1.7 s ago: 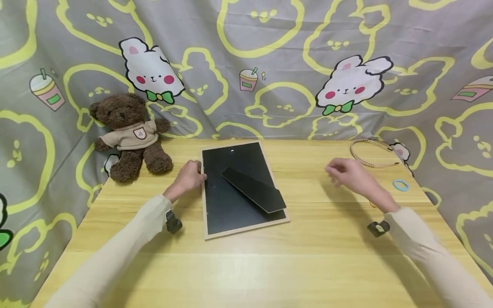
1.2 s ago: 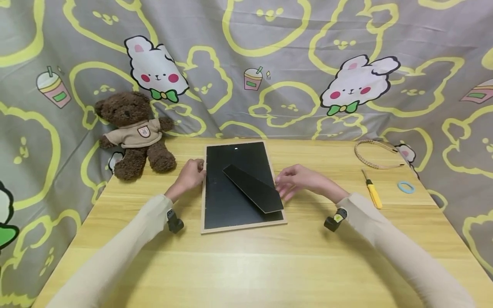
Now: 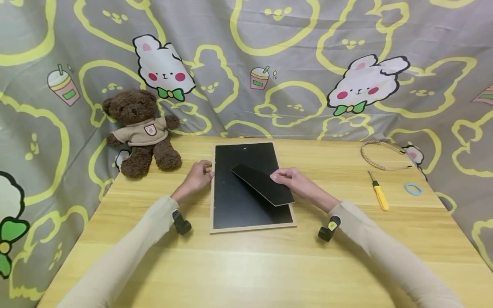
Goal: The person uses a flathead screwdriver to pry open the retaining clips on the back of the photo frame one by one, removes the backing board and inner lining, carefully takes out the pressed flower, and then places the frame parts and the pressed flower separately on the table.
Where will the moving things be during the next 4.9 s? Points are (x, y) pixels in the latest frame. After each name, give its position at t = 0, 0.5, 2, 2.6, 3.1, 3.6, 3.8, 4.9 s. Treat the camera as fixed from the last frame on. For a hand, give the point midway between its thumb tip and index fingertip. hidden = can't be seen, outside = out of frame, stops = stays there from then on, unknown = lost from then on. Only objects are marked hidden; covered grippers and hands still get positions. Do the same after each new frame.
black backing board with stand: (250, 184) (253, 181) (254, 186) (253, 181) (256, 164) (259, 169) (258, 167) (325, 166)
left hand: (212, 168) (213, 173) (215, 173) (215, 177) (215, 172) (231, 170) (232, 168) (222, 175)
right hand: (272, 180) (273, 180) (259, 179) (261, 177) (266, 163) (265, 167) (277, 159) (348, 154)

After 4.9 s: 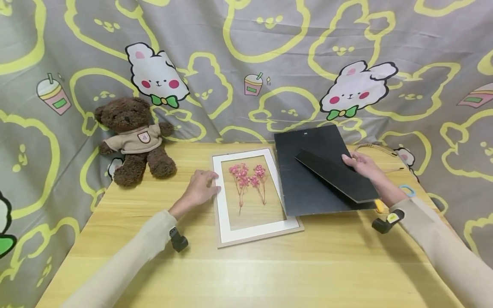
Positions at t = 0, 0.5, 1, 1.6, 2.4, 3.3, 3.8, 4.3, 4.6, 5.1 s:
yellow-handled screwdriver: (377, 202) hidden hidden hidden hidden hidden hidden (388, 202) stops
black backing board with stand: (320, 170) (331, 178) (324, 180) (325, 180) (331, 182) stops
right hand: (342, 158) (357, 174) (341, 173) (333, 184) (339, 186) (364, 179) unknown

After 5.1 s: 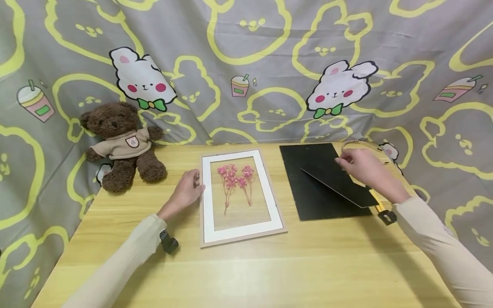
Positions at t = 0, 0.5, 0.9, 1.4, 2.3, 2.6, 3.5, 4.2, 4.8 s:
small pink pressed flower sprig: (247, 182) (247, 182) (247, 180) (250, 178) (273, 156) stops
large pink pressed flower sprig: (229, 184) (229, 184) (228, 181) (228, 181) (228, 181) (228, 181) (229, 179) (229, 182) (252, 172)
right hand: (340, 165) (270, 185) (255, 189) (255, 188) (278, 162) (279, 162) (247, 175) (236, 195) (260, 178)

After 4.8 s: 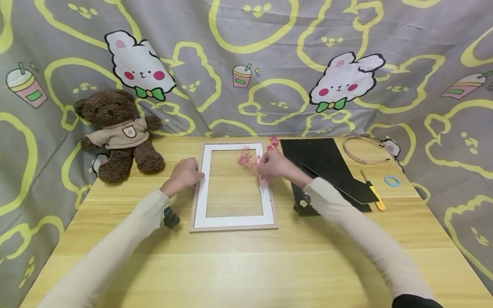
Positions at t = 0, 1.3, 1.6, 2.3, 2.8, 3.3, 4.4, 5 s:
large pink pressed flower sprig: (252, 165) (280, 186) (280, 186) (284, 189) stops
left hand: (198, 177) (196, 178) (194, 178) (196, 174) (204, 149) (208, 147) (207, 152) (211, 153)
right hand: (260, 172) (284, 202) (284, 201) (276, 185) (257, 183) (255, 180) (255, 173) (255, 170)

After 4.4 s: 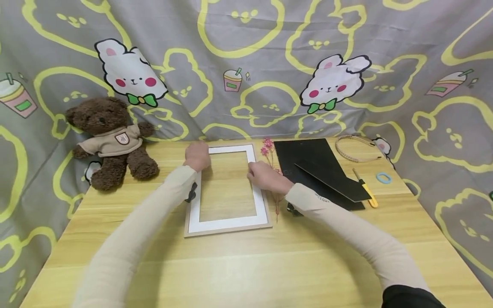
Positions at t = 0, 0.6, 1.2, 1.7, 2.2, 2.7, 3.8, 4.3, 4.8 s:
white mat board: (227, 187) (227, 186) (227, 184) (227, 182) (225, 180) (234, 180) (236, 186) (221, 194) (199, 208)
left hand: (201, 156) (205, 158) (203, 153) (199, 149) (197, 149) (198, 154) (199, 171) (184, 173) (162, 187)
right hand: (249, 175) (249, 173) (250, 165) (251, 163) (253, 157) (262, 157) (268, 171) (256, 176) (237, 189)

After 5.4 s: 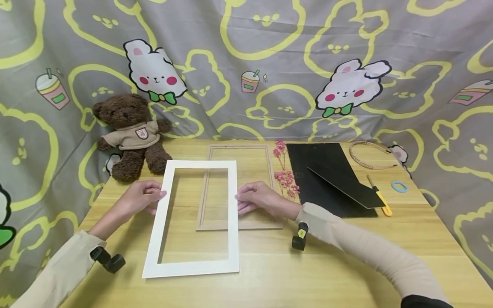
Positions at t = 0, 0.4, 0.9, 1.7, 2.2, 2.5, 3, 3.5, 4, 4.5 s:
white mat board: (196, 216) (186, 223) (160, 234) (149, 234) stops
left hand: (165, 192) (156, 197) (129, 209) (117, 212) (117, 212) unknown
right hand: (236, 199) (250, 187) (269, 174) (274, 177) (271, 177) (271, 176) (271, 173) (267, 174) (261, 176) (261, 173)

